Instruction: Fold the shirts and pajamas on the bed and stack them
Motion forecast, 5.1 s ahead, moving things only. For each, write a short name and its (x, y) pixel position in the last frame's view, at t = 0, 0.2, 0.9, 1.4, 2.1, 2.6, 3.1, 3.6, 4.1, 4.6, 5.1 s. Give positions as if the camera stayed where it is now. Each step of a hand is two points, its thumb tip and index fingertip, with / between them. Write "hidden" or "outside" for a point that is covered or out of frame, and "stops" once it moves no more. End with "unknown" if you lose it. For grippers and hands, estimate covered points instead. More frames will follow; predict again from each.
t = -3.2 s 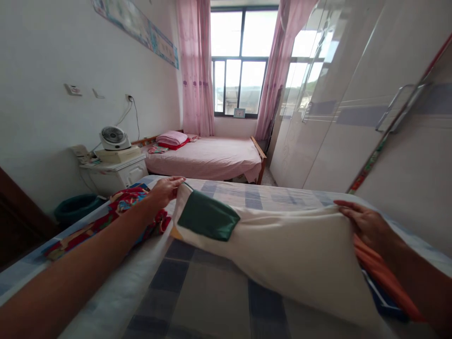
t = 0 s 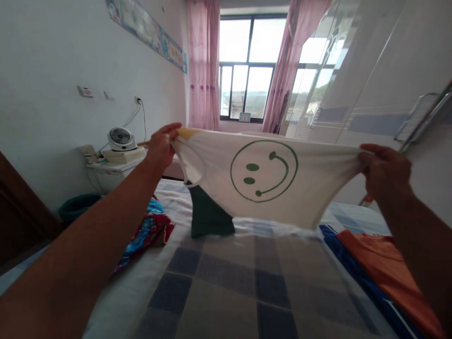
white smiley-face T-shirt: (261, 179) (268, 157) (259, 238) (262, 255) (258, 256) (256, 258) (260, 302) (264, 299) (266, 299) (254, 271) (258, 255)
left hand: (178, 134)/(181, 128) (177, 131)/(182, 121) (173, 240)/(181, 228) (176, 261)/(185, 250) (183, 256)/(185, 249) (174, 260)/(179, 245) outside outside (138, 327)/(158, 292) (205, 205)/(198, 210) (208, 185)/(207, 187)
right hand: (362, 148)/(367, 140) (376, 162)/(382, 152) (356, 260)/(344, 247) (356, 274)/(342, 262) (341, 274)/(334, 269) (343, 275)/(337, 276) outside outside outside (306, 215)/(303, 210) (314, 198)/(316, 200)

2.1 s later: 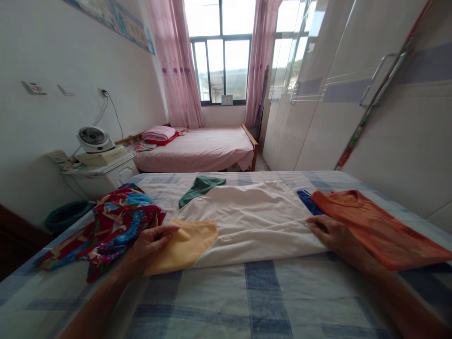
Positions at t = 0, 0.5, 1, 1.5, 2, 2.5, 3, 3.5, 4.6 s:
white smiley-face T-shirt: (244, 224) (240, 225) (241, 254) (247, 253) (249, 253) (244, 238) (246, 225) (241, 235) (251, 235)
left hand: (175, 235)/(178, 230) (163, 236)/(168, 225) (122, 338)/outside outside (142, 292)/(156, 266) (192, 190)/(187, 196) (192, 172)/(193, 173) (210, 220)/(213, 207) (150, 326)/(161, 312)
right hand: (311, 225)/(307, 223) (314, 225)/(309, 227) (389, 294)/(382, 281) (376, 306)/(360, 282) (371, 264)/(360, 260) (286, 185)/(284, 181) (292, 169)/(294, 171) (260, 212)/(257, 201) (364, 286)/(363, 280)

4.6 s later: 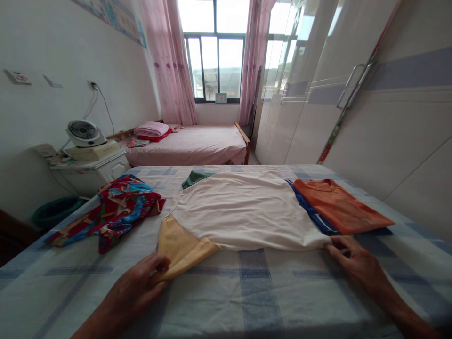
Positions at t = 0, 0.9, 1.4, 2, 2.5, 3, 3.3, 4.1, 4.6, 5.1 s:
white smiley-face T-shirt: (242, 212) (242, 235) (238, 216) (239, 216) (238, 215) (237, 218) (239, 221) (239, 223) (240, 227) (242, 228)
left hand: (159, 280)/(167, 272) (129, 291)/(145, 260) (163, 200)/(162, 190) (165, 227)/(166, 211) (157, 240)/(161, 232) (201, 234)/(208, 222) (188, 214)/(192, 209) (195, 172)/(195, 170) (181, 225)/(192, 217) (180, 202)/(180, 203)
right hand: (326, 244)/(327, 243) (355, 252)/(346, 241) (322, 201)/(317, 198) (306, 225)/(306, 221) (315, 219)/(316, 218) (278, 214)/(271, 208) (287, 205)/(281, 200) (275, 176)/(272, 176) (289, 202)/(286, 199) (291, 202)/(289, 199)

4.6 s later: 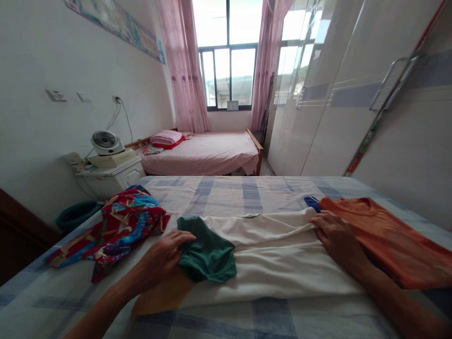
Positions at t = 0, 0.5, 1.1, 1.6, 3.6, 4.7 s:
white smiley-face T-shirt: (254, 259) (255, 259) (259, 260) (257, 259) (255, 254) (262, 253)
left hand: (182, 253)/(196, 242) (185, 221)/(185, 220) (198, 224)/(203, 216) (200, 236)/(204, 219) (186, 244)/(180, 230) (253, 231)/(259, 225)
right hand: (316, 228)/(310, 223) (318, 228)/(314, 223) (313, 211)/(310, 211) (317, 208)/(312, 204) (324, 228)/(317, 226) (292, 210)/(286, 211)

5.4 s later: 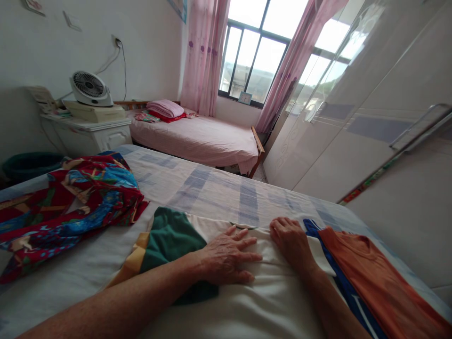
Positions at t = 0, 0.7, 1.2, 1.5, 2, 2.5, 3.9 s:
white smiley-face T-shirt: (244, 287) (240, 291) (240, 292) (240, 290) (237, 291) (239, 286) (258, 288)
left hand: (255, 284)/(264, 260) (254, 284)/(264, 260) (254, 285)/(264, 260) (255, 285)/(263, 259) (254, 283)/(263, 259) (253, 283)/(261, 259) (196, 242)/(192, 249)
right hand: (274, 226)/(272, 230) (265, 228)/(265, 234) (275, 226)/(271, 225) (289, 234)/(286, 237) (253, 240)/(244, 227) (291, 239)/(288, 227) (336, 252)/(329, 238)

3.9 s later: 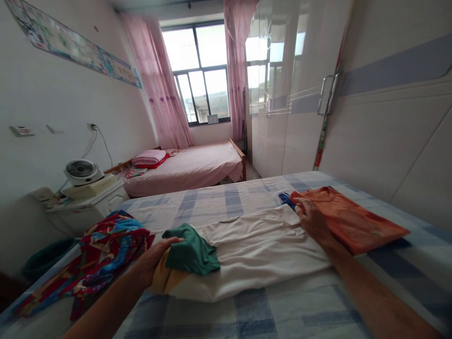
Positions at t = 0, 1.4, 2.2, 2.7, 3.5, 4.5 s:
white smiley-face T-shirt: (244, 252) (281, 232) (249, 207) (232, 241) (231, 238) (227, 243)
left hand: (188, 238)/(186, 243) (232, 246)/(237, 225) (214, 173)/(215, 175) (204, 265)/(206, 263) (211, 252)/(208, 241) (214, 272)/(221, 254)
right hand: (297, 206)/(292, 199) (262, 259)/(246, 252) (268, 169)/(266, 163) (287, 234)/(277, 229) (255, 233)/(250, 226) (206, 206)/(205, 202)

